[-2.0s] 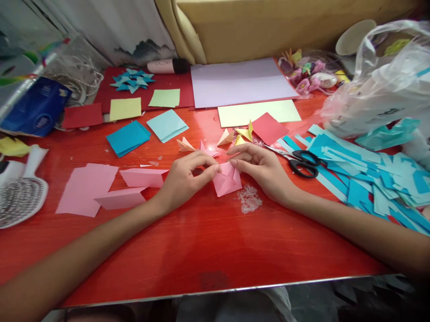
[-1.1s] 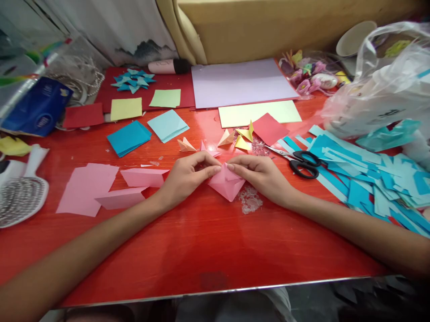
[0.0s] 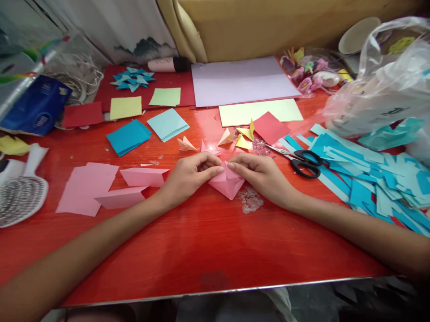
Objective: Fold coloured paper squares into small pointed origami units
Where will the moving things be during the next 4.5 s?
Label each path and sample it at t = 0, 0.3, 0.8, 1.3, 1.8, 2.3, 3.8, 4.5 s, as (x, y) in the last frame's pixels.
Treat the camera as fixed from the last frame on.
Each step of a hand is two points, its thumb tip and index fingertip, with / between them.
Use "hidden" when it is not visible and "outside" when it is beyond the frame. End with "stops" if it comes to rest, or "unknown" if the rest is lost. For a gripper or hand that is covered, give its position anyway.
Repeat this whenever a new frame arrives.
pink pointed origami unit: (227, 181) (228, 181) (225, 179) (224, 188) (225, 192) (223, 164) (226, 163) (218, 159)
left hand: (223, 168)/(221, 169) (226, 169)/(219, 175) (223, 166)/(216, 174) (225, 173)/(221, 177) (221, 163)/(218, 175) (220, 165)/(214, 158) (221, 166)/(218, 163) (209, 157)/(211, 144)
right hand: (230, 165)/(230, 175) (230, 164)/(229, 172) (224, 173)/(223, 172) (225, 180)/(218, 160) (226, 184)/(214, 156) (230, 161)/(221, 152) (232, 162)/(223, 158) (230, 170)/(218, 167)

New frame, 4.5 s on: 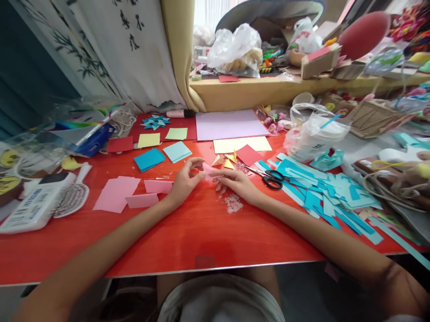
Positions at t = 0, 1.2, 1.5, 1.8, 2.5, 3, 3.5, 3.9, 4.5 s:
left hand: (204, 171)/(206, 163) (211, 179)/(210, 180) (210, 177)/(210, 182) (208, 176)/(211, 174) (208, 176)/(213, 171) (207, 176)/(213, 174) (210, 179)/(213, 176) (209, 178)/(212, 177) (208, 180)/(211, 180)
right hand: (217, 179)/(210, 178) (219, 176)/(217, 185) (217, 178)/(218, 189) (218, 174)/(218, 182) (222, 174)/(221, 171) (222, 175)/(220, 173) stops

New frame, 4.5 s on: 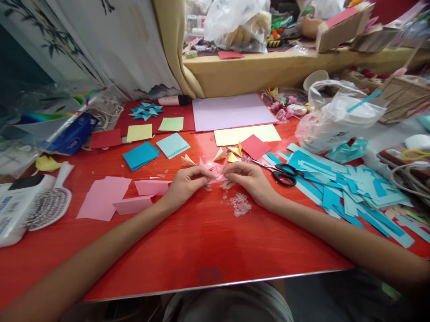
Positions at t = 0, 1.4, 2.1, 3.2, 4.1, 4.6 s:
pink pointed origami unit: (216, 174) (216, 181) (218, 187) (221, 183) (214, 178) (215, 173)
left hand: (210, 179)/(214, 178) (217, 183)/(210, 178) (218, 182)/(216, 180) (220, 190)/(228, 174) (218, 177)/(216, 180) (215, 180)/(218, 170)
right hand: (226, 175)/(223, 174) (221, 177)/(221, 175) (218, 186)/(224, 192) (222, 184)/(219, 191) (219, 181)/(218, 191) (221, 177)/(222, 188)

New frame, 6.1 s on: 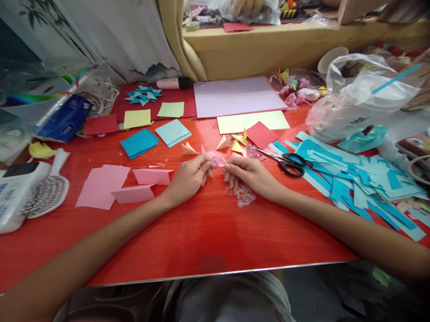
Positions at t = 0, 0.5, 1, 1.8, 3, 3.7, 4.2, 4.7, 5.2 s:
pink pointed origami unit: (218, 160) (219, 157) (218, 159) (218, 159) (217, 165) (220, 160) (224, 152) (213, 160) hidden
pink paper square creased in half: (153, 176) (153, 176) (153, 176) (153, 176) (153, 176) (153, 176) (153, 176) (156, 177) (211, 175)
left hand: (211, 162)/(214, 171) (212, 162)/(212, 160) (210, 162)/(210, 168) (210, 158)/(210, 168) (213, 167)/(215, 170) (206, 165)/(207, 170) (186, 141)/(192, 143) (167, 172)/(162, 173) (211, 156)/(220, 158)
right hand: (225, 166)/(226, 177) (226, 163)/(229, 172) (226, 167)/(229, 177) (226, 164)/(228, 177) (223, 169)/(228, 181) (226, 161)/(229, 174) (230, 154)/(231, 166) (229, 156)/(220, 153) (219, 178)/(217, 181)

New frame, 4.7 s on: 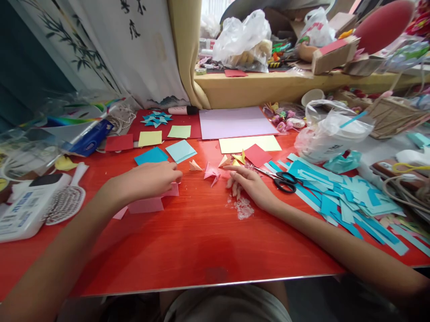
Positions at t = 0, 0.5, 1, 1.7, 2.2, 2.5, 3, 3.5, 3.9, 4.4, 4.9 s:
pink pointed origami unit: (217, 176) hidden hidden (216, 176) (207, 165) (185, 174) (184, 176) stops
pink paper square creased in half: (171, 189) (217, 188) (223, 188) (232, 191) (231, 197) (229, 199) (229, 196) (225, 192) (227, 191) (231, 190) (231, 192)
left hand: (178, 186)/(174, 186) (217, 173)/(224, 175) (227, 193)/(225, 169) (217, 185)/(215, 171) (205, 166)/(199, 168) (182, 168)/(180, 175) (201, 156)/(197, 160) (218, 182)/(224, 175) (218, 180)/(214, 175) (217, 189)/(222, 188) (220, 195)/(225, 194)
right hand: (231, 173)/(223, 170) (223, 191)/(221, 194) (225, 188)/(229, 197) (233, 184)/(243, 191) (234, 191)/(244, 194) (233, 190)/(243, 194) (233, 188)/(242, 194) (230, 183)/(221, 180) (232, 180)/(222, 178) (233, 178)/(227, 182) (232, 179)/(224, 183)

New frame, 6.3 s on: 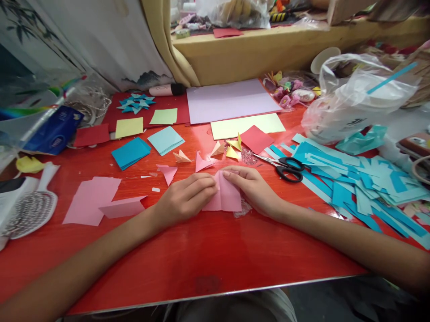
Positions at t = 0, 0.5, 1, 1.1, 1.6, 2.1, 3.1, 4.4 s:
left hand: (211, 195)/(218, 193) (212, 196)/(218, 195) (212, 195)/(218, 194) (212, 195)/(218, 194) (215, 197)/(219, 195) (212, 183)/(212, 176) (211, 180)/(210, 174) (200, 167)/(205, 186)
right hand: (222, 173)/(214, 177) (222, 174)/(213, 177) (222, 173)/(214, 179) (222, 173)/(215, 180) (219, 182)/(215, 183) (215, 190)/(209, 166) (220, 182)/(214, 162) (228, 176)/(215, 177)

